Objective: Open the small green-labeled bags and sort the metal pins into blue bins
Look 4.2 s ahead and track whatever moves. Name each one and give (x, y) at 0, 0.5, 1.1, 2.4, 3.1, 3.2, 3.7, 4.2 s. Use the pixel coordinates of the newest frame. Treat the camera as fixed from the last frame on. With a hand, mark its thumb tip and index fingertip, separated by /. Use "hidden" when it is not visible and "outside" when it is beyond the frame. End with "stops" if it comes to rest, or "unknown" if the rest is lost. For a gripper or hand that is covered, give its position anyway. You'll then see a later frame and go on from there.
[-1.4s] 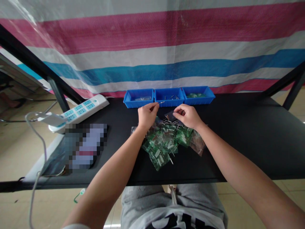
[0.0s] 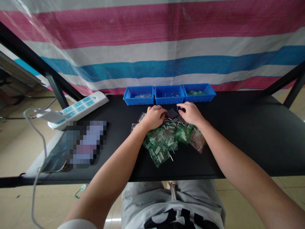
thin metal pin: hidden (175, 110) (174, 110) (170, 111) (157, 100) (156, 98) stops
left hand: (164, 114)/(167, 113) (166, 117)/(166, 113) (166, 113)/(166, 113) (168, 109)/(168, 117) (158, 102)/(158, 103) (157, 100)/(156, 102) (154, 100)/(155, 99) (155, 99)/(155, 100)
right hand: (180, 110)/(176, 106) (178, 112)/(178, 112) (177, 112)/(177, 115) (173, 110)/(172, 112) (177, 106)/(178, 110) (176, 108)/(177, 110) (174, 111)/(174, 114) (173, 113)/(174, 115)

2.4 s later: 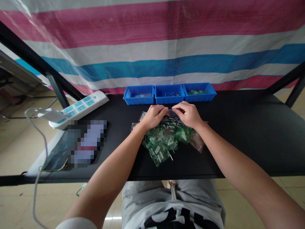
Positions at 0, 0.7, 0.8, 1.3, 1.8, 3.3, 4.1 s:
thin metal pin: (170, 110) (157, 99) (156, 98) (154, 97) (156, 97) hidden hidden
thin metal pin: hidden hidden hidden hidden hidden (170, 116) (172, 109)
left hand: (168, 108)/(168, 116) (158, 101)/(158, 102) (157, 100)/(156, 102) (154, 99)/(155, 98) (155, 99)/(155, 99) (165, 119)/(165, 119) (167, 109)/(169, 111)
right hand: (173, 110)/(172, 112) (177, 105)/(178, 109) (176, 107)/(177, 110) (174, 111)/(174, 113) (173, 112)/(174, 114) (173, 114)/(174, 117) (174, 105)/(176, 112)

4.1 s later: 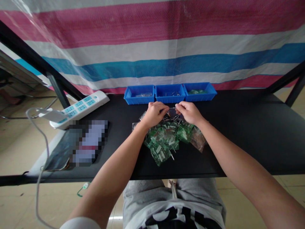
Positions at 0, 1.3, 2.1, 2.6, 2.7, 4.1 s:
thin metal pin: (173, 108) (157, 96) hidden hidden hidden hidden
left hand: (168, 109)/(170, 111) (155, 98)/(155, 100) (165, 116)/(168, 116) (164, 116)/(168, 118) (164, 116)/(168, 118) (168, 107)/(167, 111)
right hand: (175, 105)/(177, 112) (176, 110)/(176, 111) (174, 114)/(175, 116) (172, 118)/(171, 120) (171, 119)/(170, 120) (173, 109)/(174, 114)

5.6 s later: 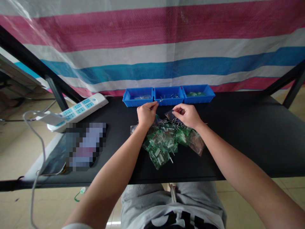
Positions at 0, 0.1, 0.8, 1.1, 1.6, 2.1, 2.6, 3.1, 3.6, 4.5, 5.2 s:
thin metal pin: hidden hidden hidden hidden hidden hidden (169, 115) (170, 116) (170, 112) (169, 111) (167, 104)
left hand: (157, 104)/(158, 103) (155, 103)/(155, 102) (154, 100)/(153, 101) (155, 100)/(152, 99) (158, 103)/(157, 104) (167, 119)/(166, 119) (166, 117)/(166, 118) (169, 117)/(169, 118) (167, 111)/(167, 114) (165, 107)/(165, 115) (162, 105)/(163, 105)
right hand: (173, 112)/(172, 112) (173, 113)/(172, 112) (171, 115)/(171, 116) (171, 115)/(171, 116) (175, 111)/(174, 113) (176, 112)/(174, 111) (174, 116)/(169, 117) (171, 116)/(172, 120) (174, 111)/(174, 113) (174, 109)/(172, 114) (172, 109)/(173, 110)

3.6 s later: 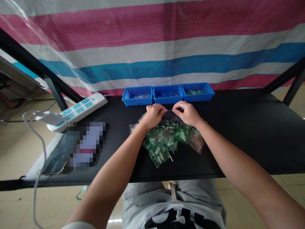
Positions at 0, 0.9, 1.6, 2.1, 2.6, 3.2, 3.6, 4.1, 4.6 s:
thin metal pin: (170, 111) (169, 110) (166, 103) (155, 97) (156, 96) hidden hidden hidden hidden
left hand: (166, 110)/(166, 113) (165, 106)/(164, 114) (162, 104)/(162, 104) (154, 99)/(154, 100) (153, 99)/(153, 99) (159, 107)/(160, 107) (162, 118)/(164, 117) (163, 118)/(163, 117) (168, 111)/(167, 116)
right hand: (173, 110)/(173, 112) (173, 108)/(172, 112) (172, 108)/(172, 108) (176, 103)/(172, 112) (174, 105)/(173, 115) (173, 107)/(172, 113) (178, 113)/(176, 115) (174, 115)/(176, 116) (174, 105)/(176, 108)

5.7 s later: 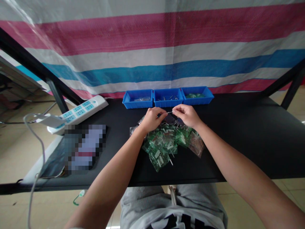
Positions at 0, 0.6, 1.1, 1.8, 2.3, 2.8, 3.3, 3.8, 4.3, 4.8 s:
thin metal pin: (170, 113) (170, 113) (160, 100) (155, 101) hidden hidden hidden hidden hidden hidden
thin metal pin: hidden hidden hidden hidden hidden (169, 123) (169, 118) (169, 113) stops
left hand: (167, 113)/(167, 116) (167, 114)/(167, 116) (156, 104)/(157, 103) (155, 103)/(154, 103) (161, 120)/(166, 119) (164, 123)/(164, 123) (167, 118)/(167, 119) (166, 111)/(166, 118) (167, 110)/(167, 114) (168, 113)/(167, 116)
right hand: (172, 111)/(172, 112) (171, 112)/(172, 113) (175, 114)/(176, 115) (175, 114)/(175, 115) (175, 121)/(174, 121) (175, 124)/(174, 122) (171, 118)/(173, 121) (172, 114)/(173, 117) stops

